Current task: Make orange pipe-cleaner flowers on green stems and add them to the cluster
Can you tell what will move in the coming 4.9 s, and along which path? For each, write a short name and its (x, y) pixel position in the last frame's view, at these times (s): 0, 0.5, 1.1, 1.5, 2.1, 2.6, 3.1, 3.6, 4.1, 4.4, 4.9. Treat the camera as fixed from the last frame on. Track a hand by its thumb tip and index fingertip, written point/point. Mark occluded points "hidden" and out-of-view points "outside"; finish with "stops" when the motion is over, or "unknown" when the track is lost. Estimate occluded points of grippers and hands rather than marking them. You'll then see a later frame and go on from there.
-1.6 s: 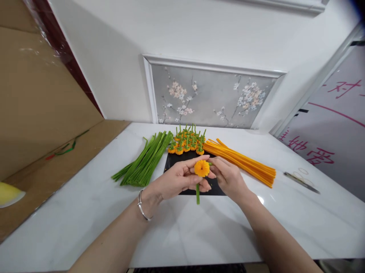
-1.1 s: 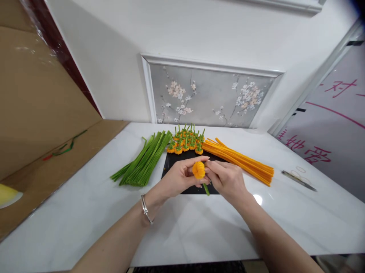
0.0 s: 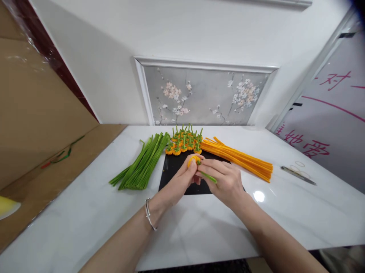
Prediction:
orange pipe-cleaner flower with green stem: (194, 162) (196, 169) (197, 170) (196, 171) (200, 172) (199, 172) (195, 167) (198, 165) (197, 168) (193, 172) (198, 167)
left hand: (196, 160)/(203, 159) (199, 164)/(202, 165) (198, 167)/(203, 167) (196, 173)/(206, 166) (201, 169)/(204, 167) (203, 170)/(207, 172) (196, 158)/(198, 163) (200, 160)/(199, 163) (199, 166)/(200, 164) (197, 175)/(206, 169) (204, 170)/(205, 164)
right hand: (202, 170)/(196, 170) (204, 172)/(199, 173) (205, 175)/(197, 178) (205, 175)/(199, 178) (207, 171)/(202, 173) (202, 168)/(201, 166) (198, 170)/(201, 171) (201, 168)/(205, 177) (199, 170)/(197, 171) (198, 171)/(191, 171) (206, 162)/(209, 167)

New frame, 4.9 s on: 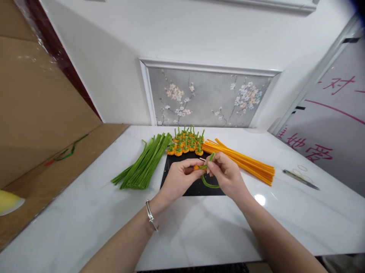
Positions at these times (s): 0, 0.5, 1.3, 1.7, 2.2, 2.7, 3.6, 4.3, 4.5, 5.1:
orange pipe-cleaner flower with green stem: (200, 168) (206, 170) (200, 168) (198, 163) (196, 168) (196, 169) (201, 163) (199, 162) (200, 163) (207, 164)
left hand: (206, 171)/(207, 165) (205, 172)/(209, 169) (202, 163)/(202, 166) (201, 162)/(196, 167) (199, 160)/(197, 164) (205, 168)/(201, 173) (201, 164)/(199, 164) (201, 165)/(200, 158) (201, 166)/(200, 161) (201, 162)/(201, 161)
right hand: (209, 163)/(211, 169) (210, 159)/(213, 163) (207, 163)/(209, 168) (201, 175)/(190, 179) (205, 168)/(201, 161) (200, 181)/(192, 182) (202, 167)/(201, 164) (207, 164)/(202, 160) (204, 168)/(202, 157) (212, 165)/(210, 153)

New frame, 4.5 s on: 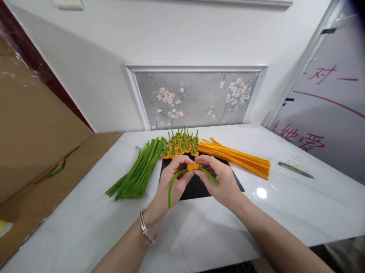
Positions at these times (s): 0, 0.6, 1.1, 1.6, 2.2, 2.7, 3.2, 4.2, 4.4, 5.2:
left hand: (195, 170)/(193, 164) (194, 165)/(195, 164) (191, 166)/(191, 161) (195, 170)/(196, 163) (195, 167)/(195, 168) stops
right hand: (198, 171)/(195, 161) (206, 168)/(201, 156) (208, 167)/(208, 163) (198, 172)/(199, 167) (200, 171)/(196, 170) (199, 171)/(198, 167) (202, 171)/(199, 169) (198, 169)/(198, 166) (199, 167)/(199, 166) (199, 171)/(196, 165)

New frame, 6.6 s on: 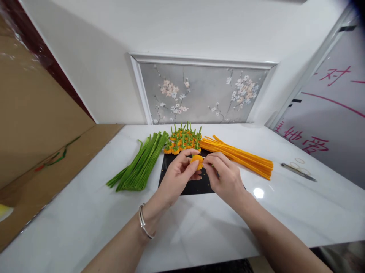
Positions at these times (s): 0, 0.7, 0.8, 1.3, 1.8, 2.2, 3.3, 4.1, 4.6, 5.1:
left hand: (200, 161)/(200, 155) (205, 167)/(204, 156) (204, 167)/(203, 155) (203, 168)/(204, 156) (199, 160)/(199, 161) (198, 160)/(198, 160) (195, 157)/(196, 158) (197, 157)/(197, 157) (198, 159)/(203, 160) (205, 168)/(198, 164)
right hand: (208, 164)/(201, 166) (210, 163)/(202, 167) (211, 160)/(204, 163) (203, 161)/(201, 162) (202, 160)/(202, 160) (201, 163)/(198, 157) (199, 165)/(197, 161) (200, 163)/(200, 159) (204, 159)/(202, 160) (202, 161)/(204, 164)

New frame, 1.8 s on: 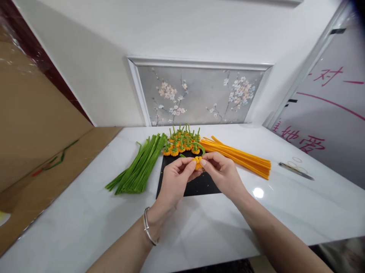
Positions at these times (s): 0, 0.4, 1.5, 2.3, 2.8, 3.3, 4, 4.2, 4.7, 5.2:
left hand: (198, 162)/(198, 162) (197, 161)/(197, 162) (194, 158)/(195, 160) (195, 159)/(196, 159) (197, 160)/(202, 161) (204, 169)/(197, 165) (201, 168)/(194, 159) (201, 167)/(196, 158) (203, 169)/(201, 167) (202, 170)/(201, 169)

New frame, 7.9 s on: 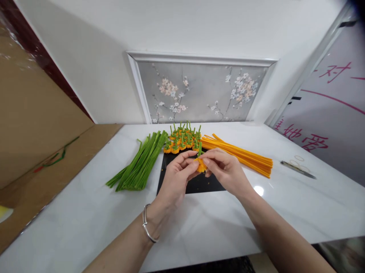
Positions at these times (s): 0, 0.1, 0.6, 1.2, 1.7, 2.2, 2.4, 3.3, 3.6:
orange pipe-cleaner flower with green stem: (200, 165) (200, 165) (198, 162) (196, 164) (193, 163) (190, 166) (189, 167) (191, 159) (192, 159)
left hand: (200, 162)/(197, 154) (200, 162)/(197, 155) (196, 158)/(198, 154) (196, 159)/(195, 159) (176, 150)/(189, 156) (179, 150)/(188, 159) (182, 150)/(190, 154) (194, 159)/(192, 154) (196, 159)/(192, 158)
right hand: (204, 160)/(199, 161) (204, 160)/(198, 161) (209, 152)/(205, 155) (196, 163)/(199, 162) (210, 151)/(206, 149) (207, 159)/(199, 148) (209, 158)/(199, 156) (212, 153)/(204, 154) (205, 160)/(199, 164)

